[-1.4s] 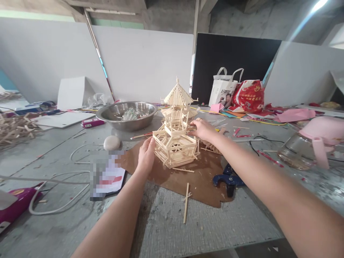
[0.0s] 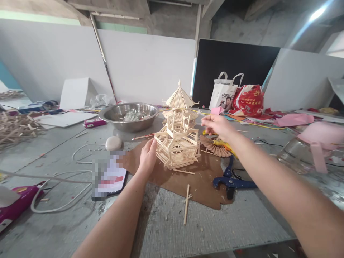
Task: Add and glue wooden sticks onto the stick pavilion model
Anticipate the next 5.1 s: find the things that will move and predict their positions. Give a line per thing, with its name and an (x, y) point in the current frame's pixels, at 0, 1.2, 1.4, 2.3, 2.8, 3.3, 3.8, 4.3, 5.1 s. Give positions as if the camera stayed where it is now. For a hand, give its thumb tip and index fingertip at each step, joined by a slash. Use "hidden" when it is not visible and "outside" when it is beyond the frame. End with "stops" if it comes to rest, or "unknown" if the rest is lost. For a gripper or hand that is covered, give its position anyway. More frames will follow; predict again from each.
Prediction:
left hand: (154, 141)/(158, 139) (155, 142)/(158, 139) (155, 142)/(158, 139) (155, 142)/(158, 139) (155, 141)/(158, 139) (152, 142)/(157, 141) (151, 141)/(158, 148) (147, 138)/(154, 151) (144, 140)/(148, 141)
right hand: (202, 121)/(202, 122) (194, 130)/(197, 133) (203, 120)/(203, 124) (199, 137)/(199, 139) (229, 124)/(235, 129) (224, 141)/(224, 145) (203, 160)/(202, 145) (205, 159)/(204, 147) (206, 159)/(210, 167)

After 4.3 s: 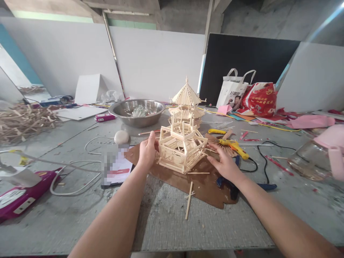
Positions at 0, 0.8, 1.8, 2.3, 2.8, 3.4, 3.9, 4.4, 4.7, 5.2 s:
left hand: (153, 133)/(159, 146) (150, 134)/(153, 136) (225, 196)/(217, 199) (218, 190)/(208, 195) (214, 183)/(206, 190) (220, 184)/(215, 191) (213, 183)/(210, 193) (212, 183)/(206, 194) (210, 182)/(204, 191) (210, 178)/(206, 189)
right hand: (209, 157)/(209, 145) (210, 157)/(214, 165) (204, 212)/(218, 167) (206, 206)/(204, 155) (204, 203)/(204, 149) (204, 196)/(209, 145) (204, 184)/(205, 146) (205, 183)/(204, 147) (205, 185)/(206, 146) (206, 194)/(208, 144)

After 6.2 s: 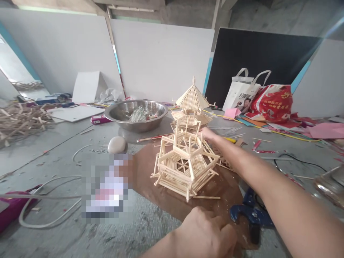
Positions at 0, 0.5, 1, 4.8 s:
stick pavilion with pointed roof: (192, 113) (192, 110) (197, 110) (201, 110)
left hand: (235, 242)/(225, 243) (234, 241)/(221, 241) (233, 241)/(222, 239) (230, 235)/(219, 235)
right hand: (193, 134)/(195, 137) (196, 121)/(196, 126) (206, 115)/(203, 118) (218, 111)/(215, 115)

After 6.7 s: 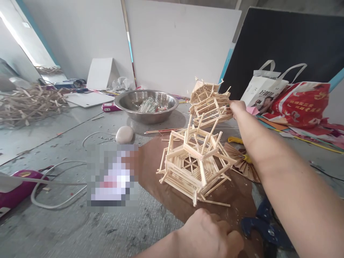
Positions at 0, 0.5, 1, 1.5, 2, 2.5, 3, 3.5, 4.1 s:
left hand: (239, 249)/(226, 246) (238, 248)/(225, 246) (238, 247)/(226, 245) (237, 248)/(225, 244) (237, 248)/(225, 244) (237, 249)/(225, 245) (236, 248)/(225, 245) (235, 248)/(225, 244) (232, 240)/(222, 241)

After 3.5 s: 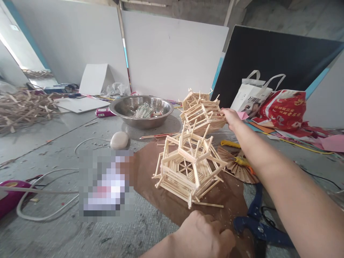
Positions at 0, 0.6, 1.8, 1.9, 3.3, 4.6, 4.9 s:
left hand: (229, 248)/(220, 245) (227, 241)/(216, 242) (231, 245)/(218, 244) (230, 245)/(218, 245) (229, 240)/(216, 239) stops

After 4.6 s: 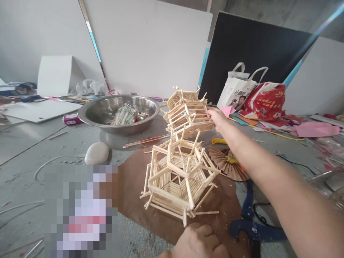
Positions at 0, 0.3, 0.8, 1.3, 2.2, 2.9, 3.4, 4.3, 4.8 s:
stick pavilion with pointed roof: (187, 115) (187, 115) (188, 115) (189, 116) (189, 116) (190, 115) (190, 115) (198, 116) (198, 116)
right hand: (206, 113)/(204, 109) (205, 114)/(203, 110) (205, 115)/(204, 111) (207, 119)/(206, 114) (209, 123)/(209, 116) (207, 126)/(208, 119) (206, 126)/(208, 119) (215, 121)/(217, 118) (216, 120)/(218, 118)

